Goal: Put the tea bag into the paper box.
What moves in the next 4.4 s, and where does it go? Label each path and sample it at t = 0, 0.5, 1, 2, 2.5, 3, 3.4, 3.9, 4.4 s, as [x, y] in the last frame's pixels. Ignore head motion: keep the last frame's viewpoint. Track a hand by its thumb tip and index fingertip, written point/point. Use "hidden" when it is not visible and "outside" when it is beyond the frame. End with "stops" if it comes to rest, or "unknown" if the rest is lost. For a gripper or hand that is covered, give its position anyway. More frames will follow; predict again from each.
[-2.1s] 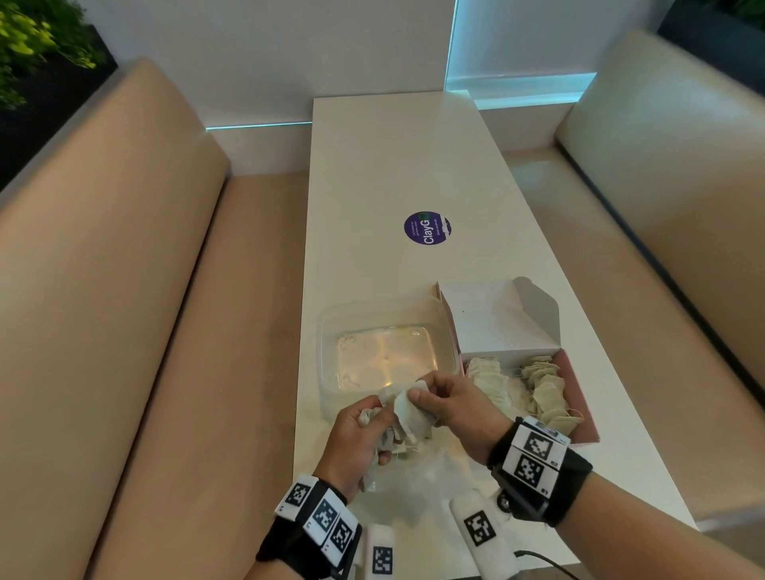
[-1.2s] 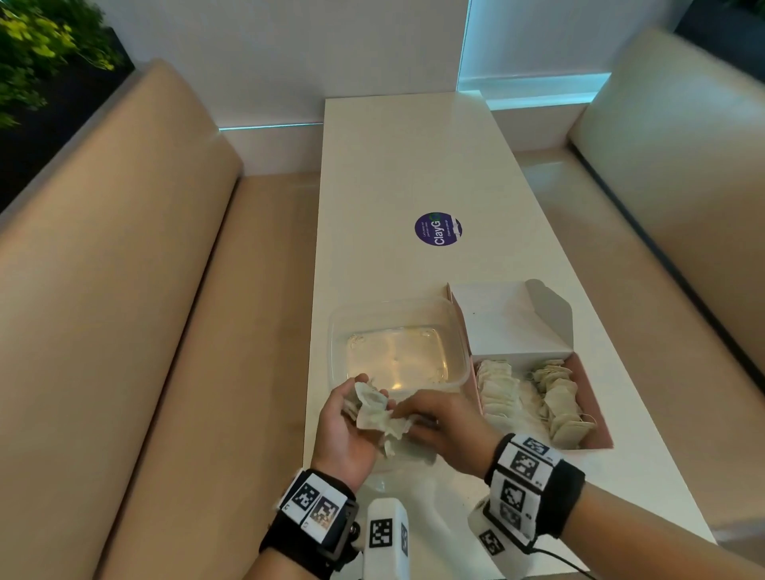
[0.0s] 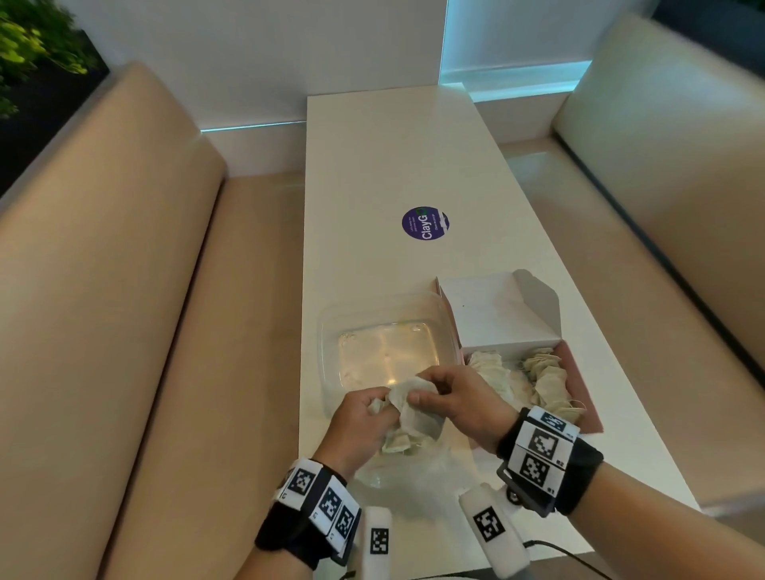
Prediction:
stack of white tea bags: [417, 408] [426, 411] [419, 410] [428, 391] [437, 396] [424, 399] [441, 369] [415, 406] [445, 373]
handful of crumpled tea bags: [380, 407] [360, 396] [368, 392] [343, 395] [376, 392] [378, 393] [367, 406] [377, 383] [357, 402]
left hand: [406, 400]/[414, 409] [358, 383]/[366, 364] [382, 389]/[371, 374] [369, 390]/[368, 386] [385, 377]/[393, 388] [395, 380]/[404, 395] [373, 392]/[390, 378] [389, 382]/[386, 377] [348, 382]/[375, 380]
right hand: [407, 397]/[406, 385] [410, 407]/[411, 396] [406, 394]/[410, 399] [418, 373]/[413, 378] [428, 379]/[425, 378] [424, 382]/[414, 364] [440, 353]/[436, 359] [412, 387]/[401, 386] [437, 355]/[436, 366]

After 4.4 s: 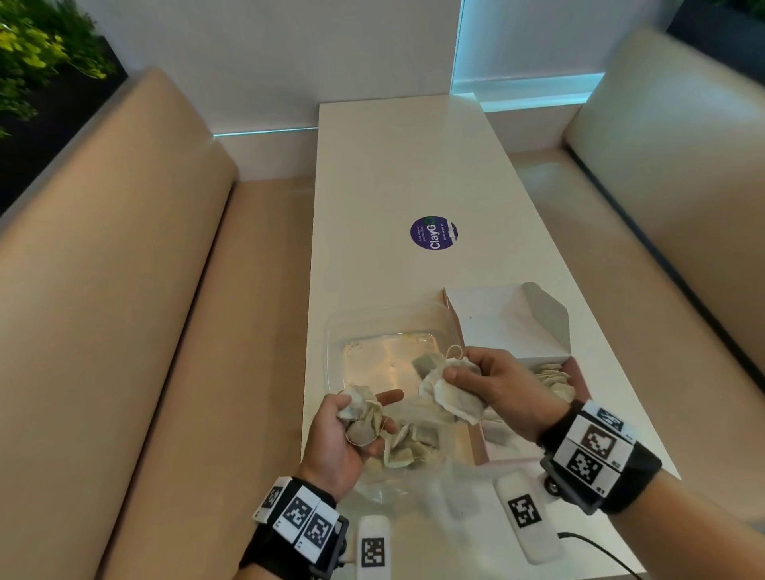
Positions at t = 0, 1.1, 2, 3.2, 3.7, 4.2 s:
stack of white tea bags: [452, 389] [427, 426] [412, 416] [476, 425] [487, 433] [469, 419]
handful of crumpled tea bags: [362, 415] [385, 397] [379, 380] [364, 386] [359, 382] hidden
left hand: [354, 395]/[381, 393] [375, 380]/[391, 382] [366, 370]/[377, 363] [355, 377]/[344, 371] [344, 387]/[365, 387] [443, 411]/[431, 422]
right hand: [444, 371]/[443, 381] [410, 408]/[411, 411] [407, 397]/[405, 397] [462, 404]/[456, 406] [481, 421]/[473, 421] [467, 407]/[467, 412]

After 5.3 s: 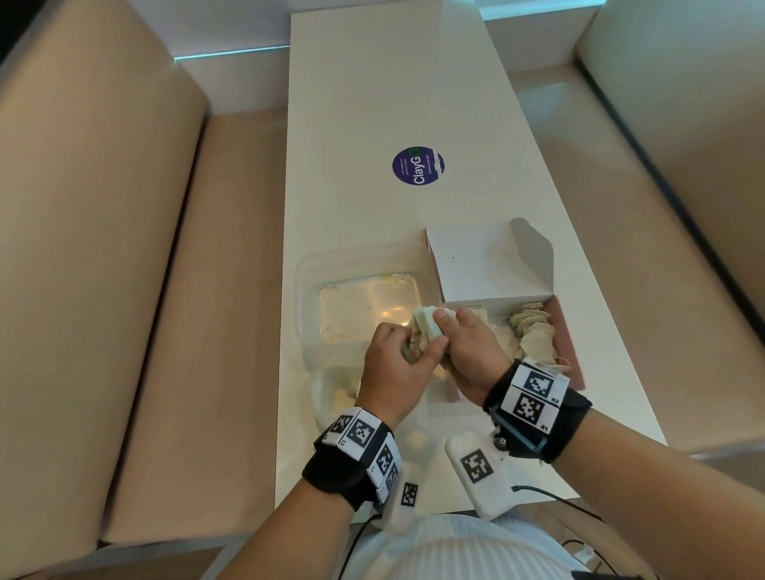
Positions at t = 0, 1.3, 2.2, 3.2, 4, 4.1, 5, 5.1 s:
stack of white tea bags: [428, 328] [435, 341] [489, 339] [472, 368] [479, 376] stops
bunch of loose tea bags: [384, 387] [384, 387] [384, 387] [384, 387] hidden hidden [401, 377] [407, 375]
left hand: [441, 338]/[423, 351] [437, 351]/[427, 335] [351, 330]/[353, 326] [364, 358]/[367, 348] [440, 370]/[440, 365] [420, 365]/[419, 364] [403, 394]/[396, 364] [410, 391]/[401, 365]
right hand: [439, 311]/[428, 314] [446, 339]/[441, 332] [508, 344]/[503, 343] [482, 371]/[475, 367] [460, 357]/[462, 355] [492, 352]/[494, 352] [560, 373]/[549, 376] [564, 373]/[554, 378]

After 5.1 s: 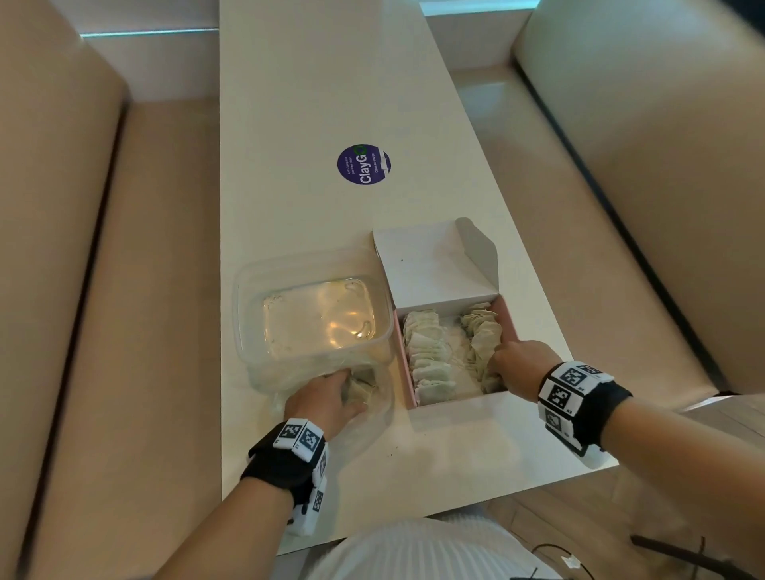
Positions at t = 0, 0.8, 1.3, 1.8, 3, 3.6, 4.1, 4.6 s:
bunch of loose tea bags: [360, 385] [348, 389] [347, 369] hidden [356, 362] [311, 355] [310, 376] [309, 374]
clear plastic bag: [362, 414] [362, 414] [275, 431] [281, 418] [279, 420] [302, 438] stops
left hand: [364, 402]/[353, 375] [320, 401]/[315, 400] [267, 399]/[275, 373] [299, 417]/[309, 425] [274, 392]/[281, 389] [291, 339]/[334, 334] [315, 339]/[336, 330] [326, 344]/[335, 341]
right hand: [511, 372]/[502, 376] [417, 378]/[409, 370] [346, 402]/[339, 371] [329, 418]/[341, 358] [338, 366]/[338, 351] [303, 372]/[314, 333] [304, 397]/[320, 317] [316, 374]/[318, 357]

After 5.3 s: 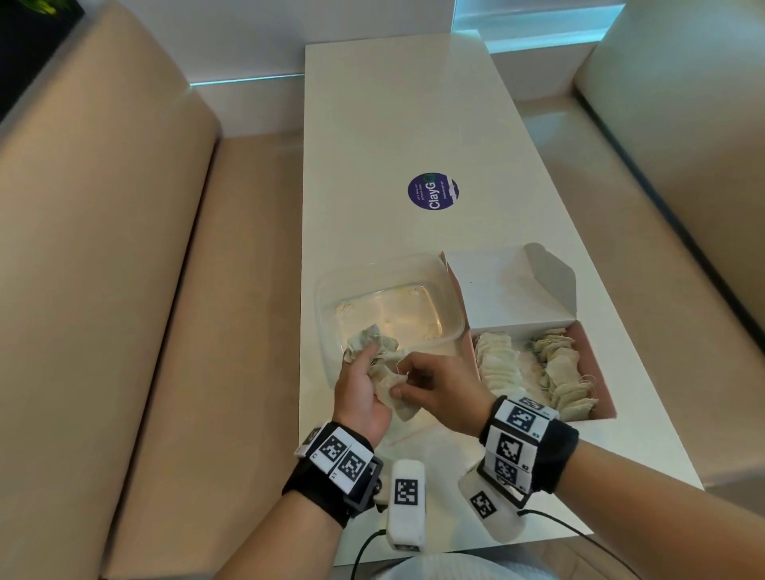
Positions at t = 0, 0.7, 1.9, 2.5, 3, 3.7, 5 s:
bunch of loose tea bags: [379, 362] [368, 379] [398, 375] [410, 400] [406, 390] [394, 379] [379, 380]
small stack of white tea bags: hidden [450, 341] [435, 369] [434, 387] [444, 387] [464, 352] [451, 367]
left hand: [377, 341]/[389, 341] [382, 344]/[375, 354] [433, 362]/[431, 372] [415, 330]/[440, 367] [426, 344]/[434, 364] [412, 349]/[415, 365] [397, 351]/[409, 359]
right hand: [393, 392]/[396, 379] [461, 338]/[450, 328] [429, 364]/[428, 345] [426, 379]/[422, 370] [438, 378]/[429, 367] [478, 356]/[457, 351] [458, 362]/[441, 363]

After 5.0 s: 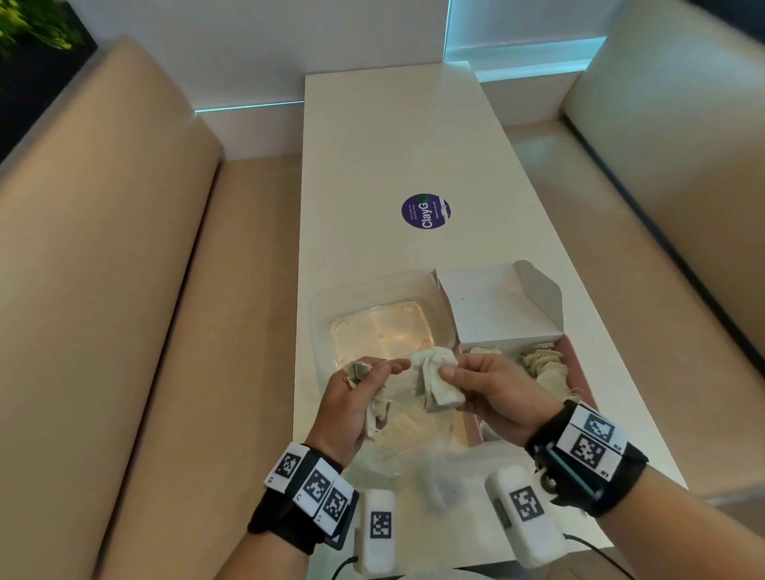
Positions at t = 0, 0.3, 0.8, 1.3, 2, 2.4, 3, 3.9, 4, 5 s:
bunch of loose tea bags: [368, 392] [389, 398] [387, 377] [383, 376] [386, 369] [385, 362] [398, 393] [408, 407] [409, 408] [400, 398]
small stack of white tea bags: [438, 379] [433, 383] [436, 396] [432, 386] [450, 378] [421, 385] [450, 422] [454, 389] [451, 398] [446, 399]
left hand: [386, 364]/[398, 372] [406, 374]/[413, 375] [383, 346]/[397, 350] [374, 346]/[390, 348] [392, 360]/[388, 358] [398, 355]/[394, 353] [399, 369]/[399, 385] [423, 406]/[424, 390] [422, 407]/[423, 392] [416, 379]/[418, 381]
right hand: [445, 374]/[429, 376] [430, 380]/[422, 377] [430, 391]/[416, 379] [431, 377]/[421, 383] [449, 368]/[433, 359] [423, 379]/[413, 376] [437, 417]/[444, 416] [446, 384]/[432, 368] [442, 390]/[434, 383] [435, 393]/[433, 395]

